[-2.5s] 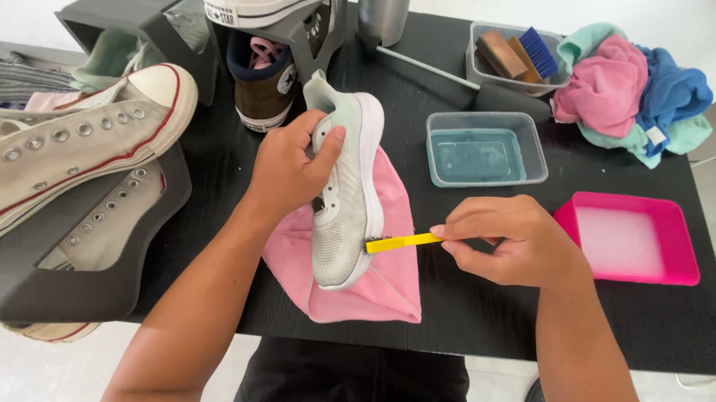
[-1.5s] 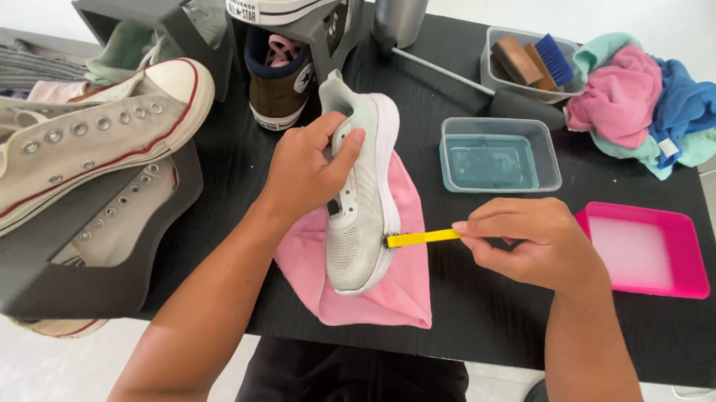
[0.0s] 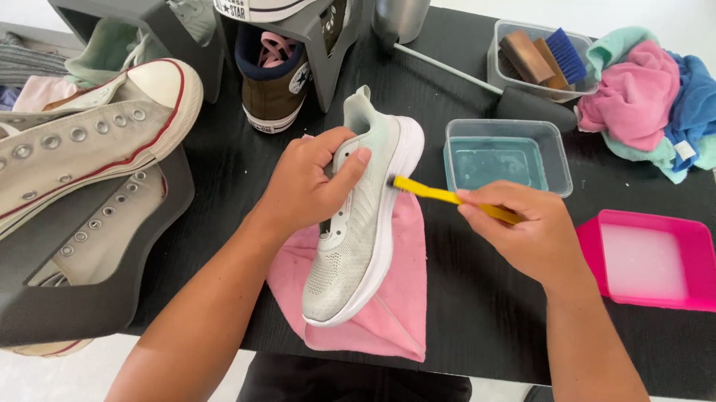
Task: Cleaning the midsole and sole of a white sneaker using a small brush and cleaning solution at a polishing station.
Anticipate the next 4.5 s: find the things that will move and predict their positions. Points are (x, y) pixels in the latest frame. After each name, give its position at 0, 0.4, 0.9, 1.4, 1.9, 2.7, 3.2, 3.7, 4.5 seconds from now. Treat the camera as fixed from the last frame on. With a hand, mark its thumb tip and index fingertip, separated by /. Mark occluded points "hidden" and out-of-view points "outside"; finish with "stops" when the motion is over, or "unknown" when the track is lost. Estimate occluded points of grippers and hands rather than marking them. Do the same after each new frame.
white and mint mesh sneaker: (361, 214) (362, 214) (358, 212) (359, 212) (359, 214) (364, 187) (366, 188) stops
small yellow brush: (453, 198) (449, 194) (450, 185) (442, 234) (441, 263) (444, 273) (453, 275) (454, 282) (422, 318)
left hand: (364, 153)/(344, 169) (362, 149)/(356, 166) (353, 141)/(346, 165) (355, 144)/(348, 165) (357, 145)/(353, 164) (338, 123)/(312, 161) (347, 130)/(324, 159) (345, 128)/(318, 159) (349, 131)/(324, 159)
right hand: (465, 211)/(461, 199) (460, 201)/(457, 189) (457, 197)/(460, 185) (457, 237)/(448, 229) (451, 266)/(445, 265) (461, 282)/(449, 270) (472, 283)/(465, 279) (476, 294)/(474, 288) (446, 312)/(452, 327)

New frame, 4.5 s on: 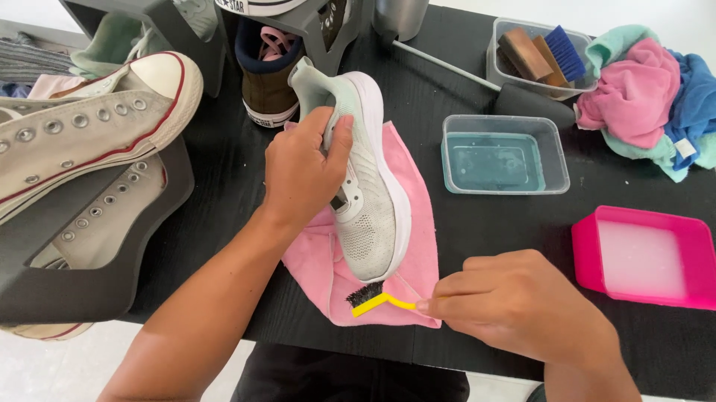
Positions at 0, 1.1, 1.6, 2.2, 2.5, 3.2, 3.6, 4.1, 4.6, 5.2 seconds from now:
white and mint mesh sneaker: (365, 176) (367, 176) (364, 179) (365, 190) (359, 220) (355, 228) stops
small yellow brush: (413, 306) (437, 298) (428, 295) (444, 246) (443, 259) (468, 194) (473, 181) (467, 183) (464, 194) (455, 203)
left hand: (344, 121)/(319, 149) (345, 123)/(321, 151) (345, 124)/(320, 152) (341, 144)/(338, 165) (358, 152)/(330, 180) (365, 148)/(324, 174) (361, 152)/(351, 187) (362, 153)/(353, 187) (362, 155)/(355, 185) (358, 154)/(347, 185)
right hand: (437, 301)/(442, 315) (469, 306)/(463, 306) (452, 301)/(445, 301) (460, 255)/(452, 243) (460, 266)/(453, 260) (482, 209)/(476, 193) (483, 192)/(478, 182) (481, 193)/(473, 185) (476, 201)/(470, 196) (469, 212)/(459, 205)

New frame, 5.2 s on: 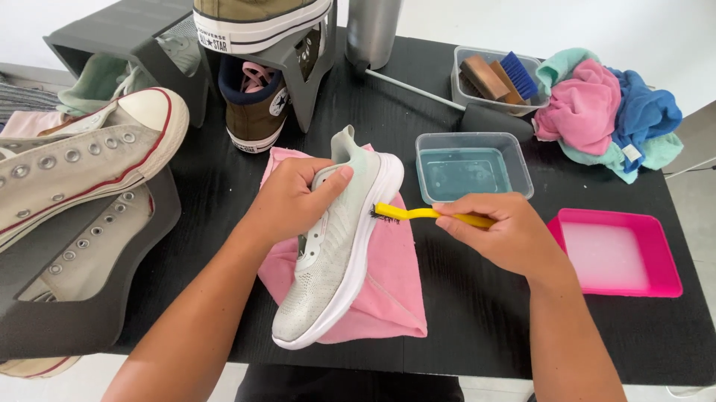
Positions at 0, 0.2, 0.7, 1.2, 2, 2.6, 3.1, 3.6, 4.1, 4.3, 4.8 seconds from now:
white and mint mesh sneaker: (339, 241) (338, 241) (338, 241) (339, 241) (339, 256) stops
small yellow brush: (431, 212) (440, 196) (433, 204) (429, 211) (444, 184) (443, 210) (442, 206) (434, 228) (421, 242) (432, 220) (434, 218)
left hand: (340, 173)/(331, 202) (340, 174)/(332, 203) (342, 171)/(334, 203) (341, 172)/(335, 202) (352, 194)/(358, 201) (349, 194)/(353, 208) (352, 190)/(356, 205) (354, 188)/(354, 202) (352, 186)/(352, 204) (352, 185)/(350, 203) (358, 183)/(333, 209)
right hand: (445, 220)/(435, 213) (453, 202)/(446, 197) (448, 212)/(440, 211) (446, 221)/(439, 221) (452, 193)/(449, 183) (454, 217)/(452, 214) (455, 213)/(447, 207) (443, 234)/(438, 232) (432, 248)/(420, 239) (444, 226)/(440, 224) (448, 230)/(443, 227)

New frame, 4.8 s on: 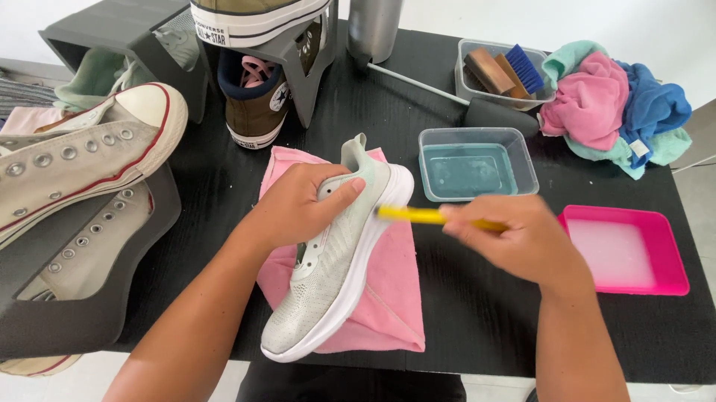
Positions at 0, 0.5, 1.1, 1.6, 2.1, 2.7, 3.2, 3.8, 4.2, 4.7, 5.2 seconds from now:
white and mint mesh sneaker: (338, 251) (337, 251) (326, 245) (339, 191) (352, 128) (334, 110) (351, 111) (310, 106) (307, 108) (307, 105) (313, 106)
small yellow brush: (437, 217) (456, 187) (482, 171) (481, 165) (470, 175) (474, 178) (481, 178) (470, 182) (470, 185) (472, 179) (491, 134)
left hand: (360, 181)/(335, 208) (362, 182)/(352, 207) (336, 175)/(305, 188) (296, 145)/(312, 159) (327, 172)/(326, 158) (322, 167)/(316, 158) (336, 173)/(328, 156) (289, 163)/(280, 176) (277, 167)/(271, 170) (281, 162)/(270, 169) (279, 161)/(284, 164)
right hand: (452, 229)/(447, 226) (469, 200)/(465, 187) (494, 183)/(487, 174) (494, 178)/(490, 171) (487, 185)/(479, 183) (492, 192)/(482, 186) (496, 192)/(483, 186) (482, 196)/(476, 192) (485, 198)/(474, 193) (487, 194)/(479, 186) (506, 172)/(509, 136)

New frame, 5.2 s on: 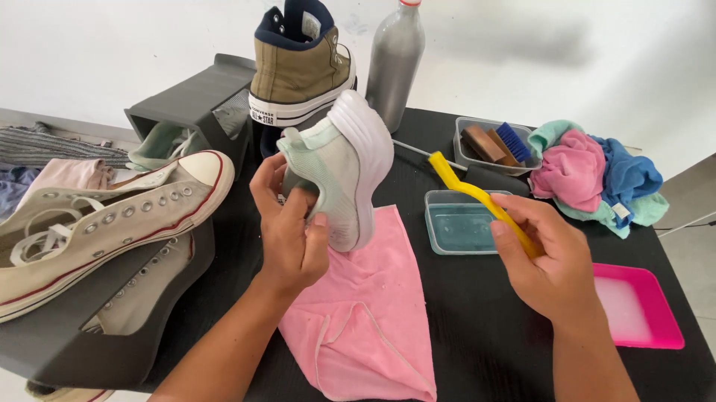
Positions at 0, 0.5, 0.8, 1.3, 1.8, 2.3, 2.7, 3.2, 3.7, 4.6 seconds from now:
white and mint mesh sneaker: (343, 173) (336, 180) (340, 183) (348, 190) (370, 179) (371, 173) (380, 171) (387, 170) stops
small yellow brush: (482, 197) (448, 168) (454, 164) (461, 167) (483, 155) (462, 151) (469, 181) (473, 173) (481, 151) (468, 150)
left hand: (317, 214)/(317, 216) (312, 222)/(308, 225) (314, 231)/(302, 215) (322, 177)/(311, 152) (363, 134)/(334, 127) (368, 124)/(349, 125) (377, 123)/(362, 127) (374, 121)/(357, 128) (383, 130)/(369, 133) (380, 126)/(365, 130)
right hand: (496, 226)/(496, 198) (462, 197)/(459, 173) (469, 190)/(465, 166) (485, 191)/(474, 174) (507, 176)/(493, 142) (485, 163)/(464, 145) (492, 188)/(471, 184) (491, 179)/(472, 168) (496, 166)/(475, 139) (483, 173)/(465, 142)

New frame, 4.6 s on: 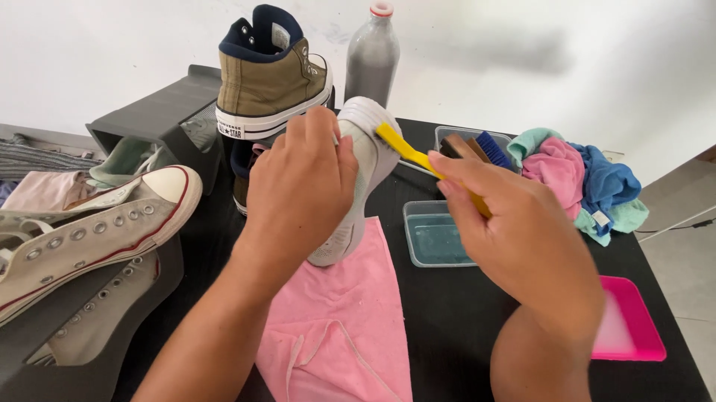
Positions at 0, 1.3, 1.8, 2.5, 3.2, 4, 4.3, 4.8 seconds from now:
white and mint mesh sneaker: (358, 185) (333, 180) (338, 182) (369, 193) (388, 200) (352, 188) (348, 188) (361, 186)
small yellow brush: (433, 166) (420, 185) (427, 160) (463, 174) (470, 149) (425, 206) (438, 179) (439, 146)
left hand: (345, 141)/(329, 145) (309, 121)/(299, 127) (312, 123)/(304, 128) (358, 144)/(349, 146) (380, 157)/(369, 160) (336, 132)/(328, 138) (331, 130)/(322, 135) (343, 136)/(332, 141)
right hand: (448, 190)/(430, 157) (432, 189)/(422, 186) (438, 171)/(430, 154) (490, 197)/(464, 172) (493, 170)/(473, 146) (441, 207)/(436, 207) (457, 191)/(447, 179) (456, 164)/(439, 141)

